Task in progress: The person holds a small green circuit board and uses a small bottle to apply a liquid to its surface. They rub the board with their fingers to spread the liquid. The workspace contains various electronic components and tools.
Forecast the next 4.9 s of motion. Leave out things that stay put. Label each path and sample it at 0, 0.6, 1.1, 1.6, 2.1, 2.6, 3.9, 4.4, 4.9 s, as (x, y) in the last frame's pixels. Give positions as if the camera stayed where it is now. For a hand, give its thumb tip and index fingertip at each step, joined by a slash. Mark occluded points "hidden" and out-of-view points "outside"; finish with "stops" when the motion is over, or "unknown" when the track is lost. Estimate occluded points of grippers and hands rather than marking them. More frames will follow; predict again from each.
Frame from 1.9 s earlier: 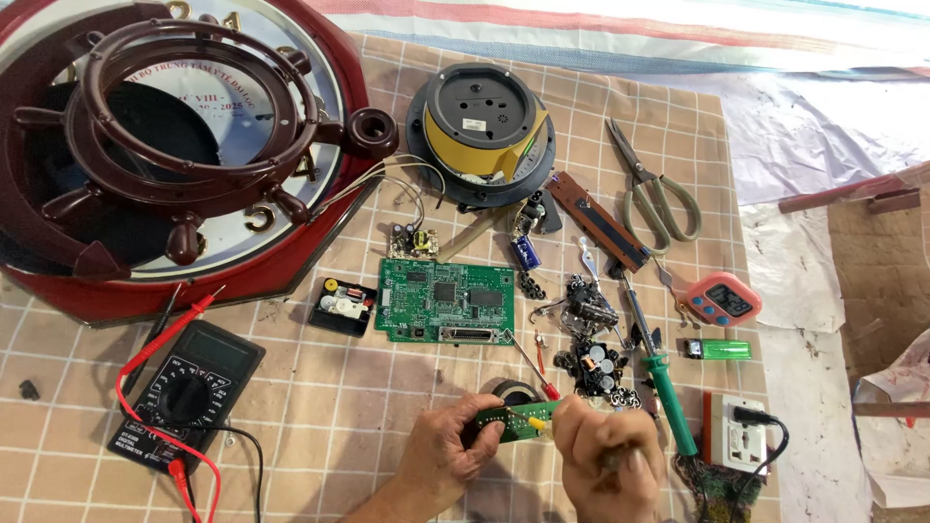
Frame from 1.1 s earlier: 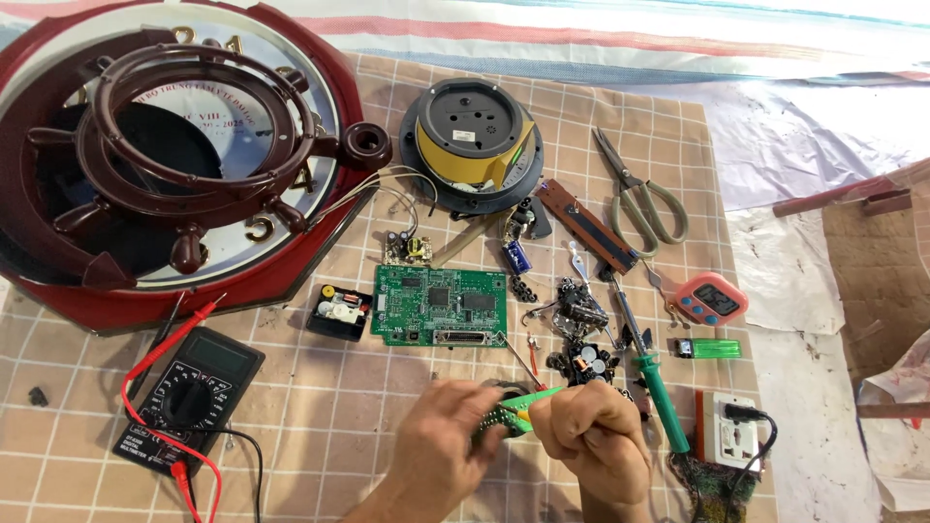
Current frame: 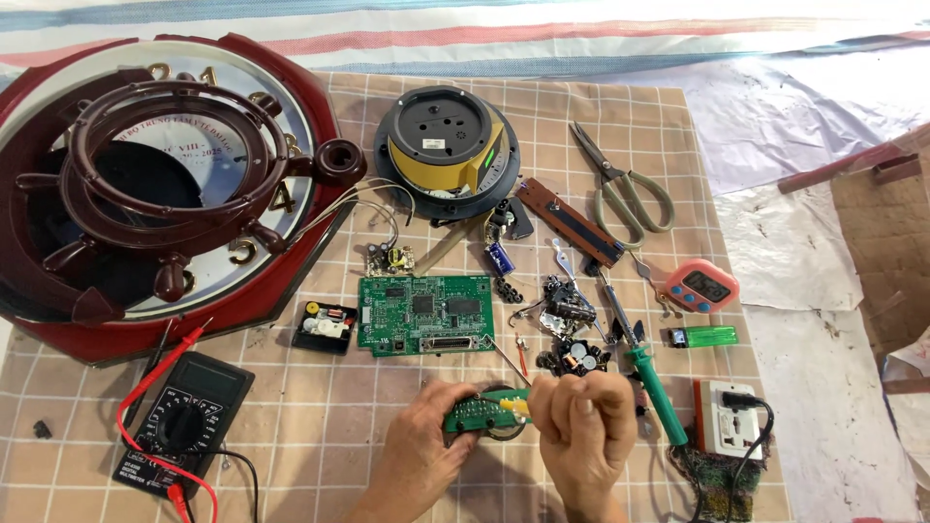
clear-handled screwdriver with yellow tip: (538, 407) (521, 398) (524, 394) (519, 394) (501, 397) (510, 401) (504, 399) (516, 389) (519, 396)
right hand: (581, 402)/(573, 395) (568, 387)/(553, 380) (525, 370)/(536, 346) (523, 388)/(533, 388) (511, 402)/(517, 368) (523, 407)/(507, 394) (540, 379)/(515, 393) (544, 376)/(522, 374) (551, 381)/(533, 369)

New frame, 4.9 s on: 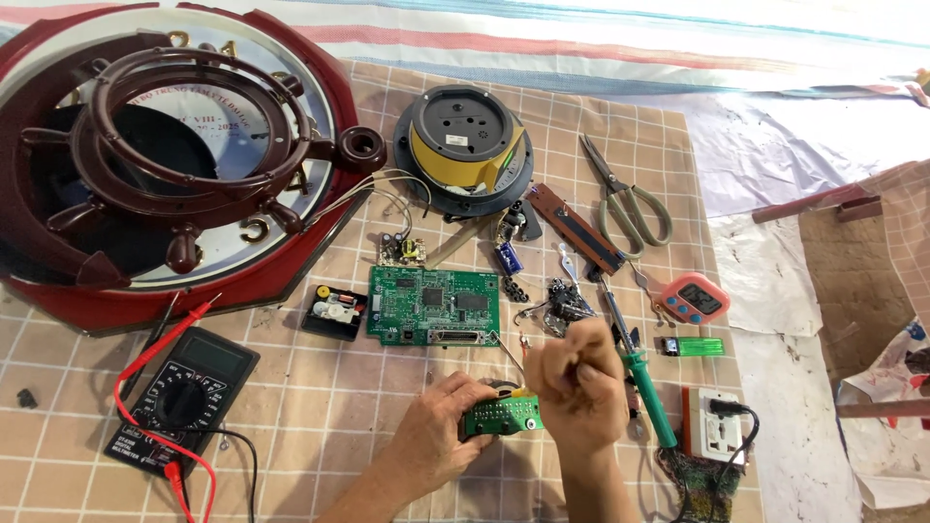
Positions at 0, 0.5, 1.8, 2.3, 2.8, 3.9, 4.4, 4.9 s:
clear-handled screwdriver with yellow tip: (549, 382) (538, 374) (545, 389) (553, 388) (554, 390) (604, 430) (580, 408) (570, 378)
left hand: (490, 441)/(499, 397) (490, 438)/(496, 392) (489, 438)/(498, 396) (492, 441)/(498, 394) (494, 438)/(500, 394) (520, 441)/(512, 401) (508, 440)/(498, 398) (508, 431)/(495, 389)
right hand: (578, 370)/(566, 356) (572, 361)/(552, 357) (576, 394)/(558, 377) (586, 398)/(576, 385) (580, 393)/(570, 392) (620, 432)/(588, 415) (589, 408)/(592, 372) (562, 385)/(592, 337)

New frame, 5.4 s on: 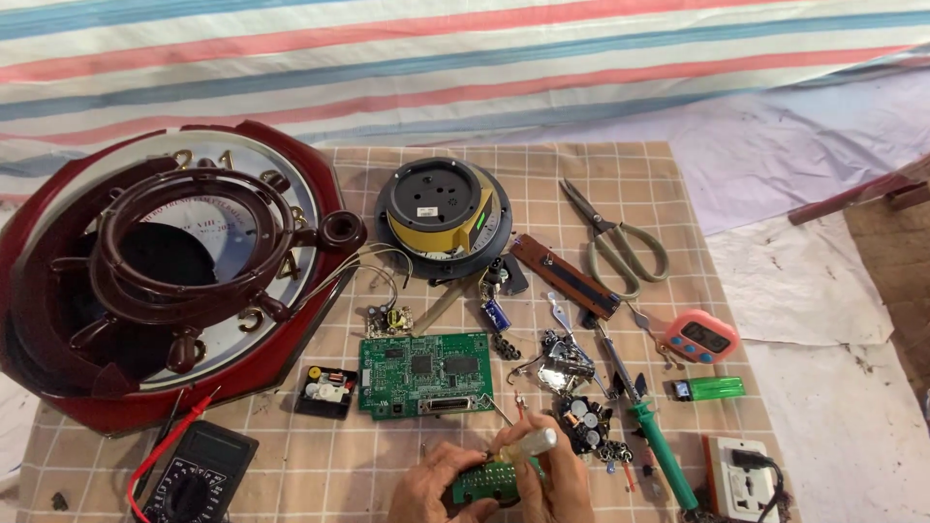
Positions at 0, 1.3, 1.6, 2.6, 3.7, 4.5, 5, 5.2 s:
small green circuit board: (491, 481) (498, 486) (501, 482) (502, 467) (505, 468) (514, 471) stops
clear-handled screwdriver with yellow tip: (523, 446) (453, 478) (454, 486) (444, 477) (470, 478) (499, 469) stops
left hand: (498, 503)/(485, 454) (460, 487)/(467, 458) (458, 492)/(461, 468) (452, 480)/(446, 464) (488, 485)/(470, 470) (506, 479)/(518, 443) (526, 498)/(516, 427) (523, 488)/(517, 461)
right hand: (522, 455)/(525, 416) (529, 520)/(537, 504) (536, 506)/(532, 506) (523, 508)/(517, 472) (522, 510)/(519, 480) (523, 507)/(524, 479) (512, 515)/(526, 478) (520, 509)/(523, 479)

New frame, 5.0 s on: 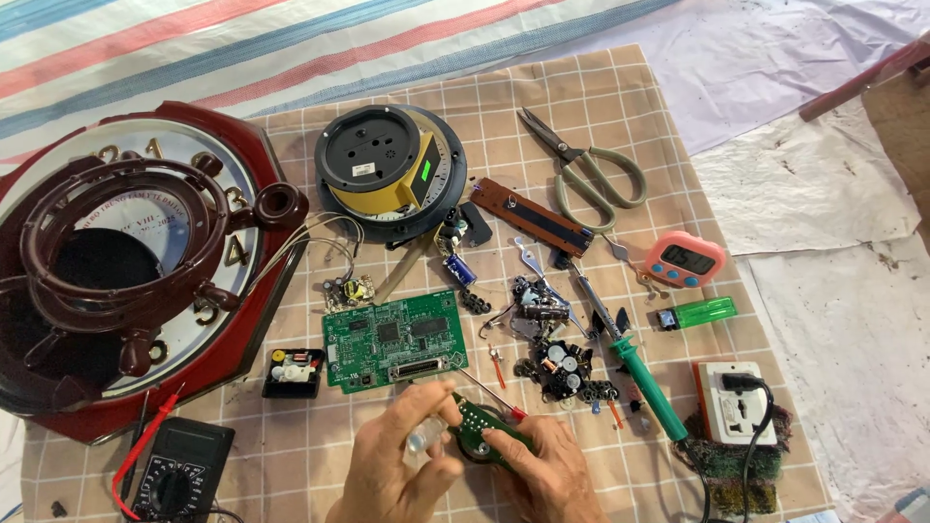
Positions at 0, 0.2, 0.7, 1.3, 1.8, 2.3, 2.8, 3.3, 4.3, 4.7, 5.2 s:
clear-handled screwdriver with yellow tip: (427, 434) (429, 440) (435, 445) (433, 447) (445, 446) (424, 451) (419, 433) (455, 424) (460, 412) (382, 408) (336, 418)
left hand: (452, 462)/(445, 388) (444, 454)/(452, 422) (449, 466)/(446, 430) (463, 472)/(427, 442) (458, 447)/(457, 424) (477, 448)/(453, 428) (462, 447)/(438, 420) (447, 416)/(458, 404) (466, 396)/(446, 408) (408, 405)/(384, 423) (345, 420)/(377, 407)
right hand: (481, 469)/(489, 432) (489, 463)/(487, 434) (490, 462)/(488, 433) (490, 463)/(488, 431) (499, 458)/(489, 432) (495, 460)/(489, 433) (507, 462)/(490, 433) (500, 460)/(489, 435) (496, 457)/(486, 435) (502, 457)/(486, 435) (505, 470)/(488, 444)

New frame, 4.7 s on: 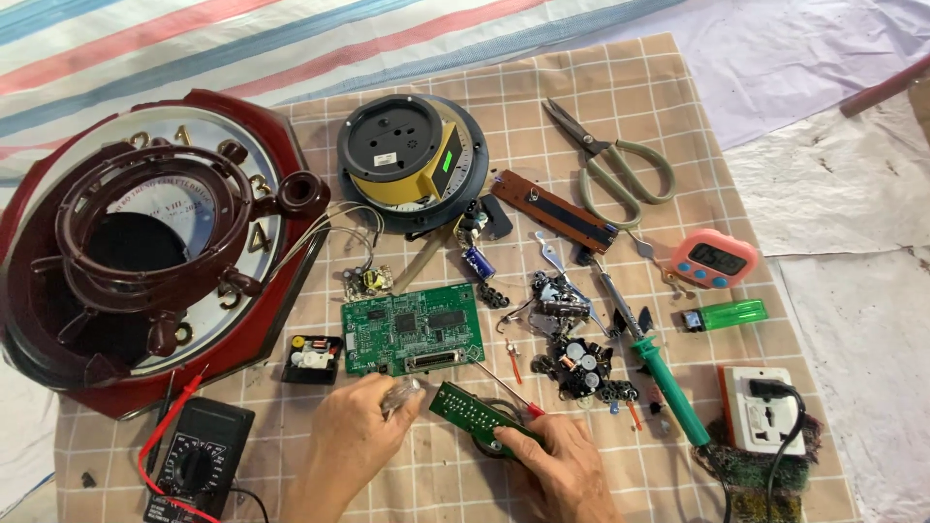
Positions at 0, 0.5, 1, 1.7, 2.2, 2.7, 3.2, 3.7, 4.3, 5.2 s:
small green circuit board: (482, 418) (483, 429) (486, 427) (495, 436) (454, 457) (421, 463) (435, 456) (412, 452) (407, 420) (402, 424)
clear-handled screwdriver with yellow tip: (398, 397) (354, 404) (403, 394) (428, 412) (360, 436) (409, 493) (481, 470) (439, 479) (418, 472) (395, 476)
left hand: (424, 395)/(400, 411) (363, 407)/(395, 395) (413, 398)/(428, 385) (444, 414)/(448, 402) (373, 438)/(380, 424) (423, 502)/(425, 462) (380, 426)/(414, 398) (386, 490)/(371, 449) (400, 466)/(375, 429) (392, 464)/(376, 430)
right hand: (517, 452)/(502, 429) (519, 465)/(504, 438) (513, 461)/(504, 435) (517, 461)/(504, 438) (472, 493)/(467, 468) outside/(462, 472) (499, 475)/(497, 460) (449, 492)/(454, 472) (423, 488)/(429, 469) (406, 486)/(383, 459)

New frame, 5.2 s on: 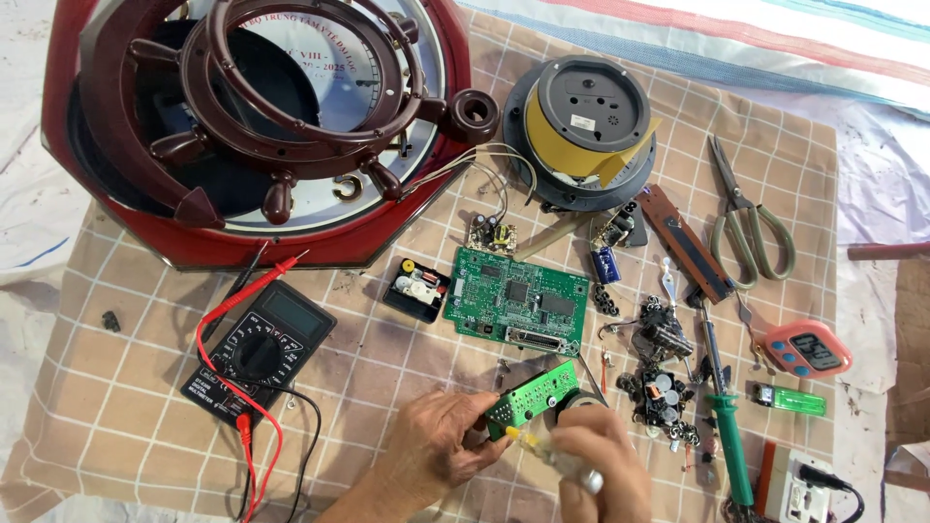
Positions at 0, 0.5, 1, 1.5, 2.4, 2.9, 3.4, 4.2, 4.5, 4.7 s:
clear-handled screwdriver with yellow tip: (558, 458) (540, 464) (552, 453) (558, 455) (546, 452) (559, 449) (538, 458) (566, 472) (560, 462) (559, 463)
right hand: (569, 472)/(547, 436) (540, 475)/(540, 483) (568, 474)/(574, 453) (604, 474)/(565, 470) (547, 469)/(545, 467) (581, 461)/(584, 447) (561, 476)/(529, 475) (578, 476)/(564, 475) (574, 468)/(560, 467) (571, 472)/(559, 468)

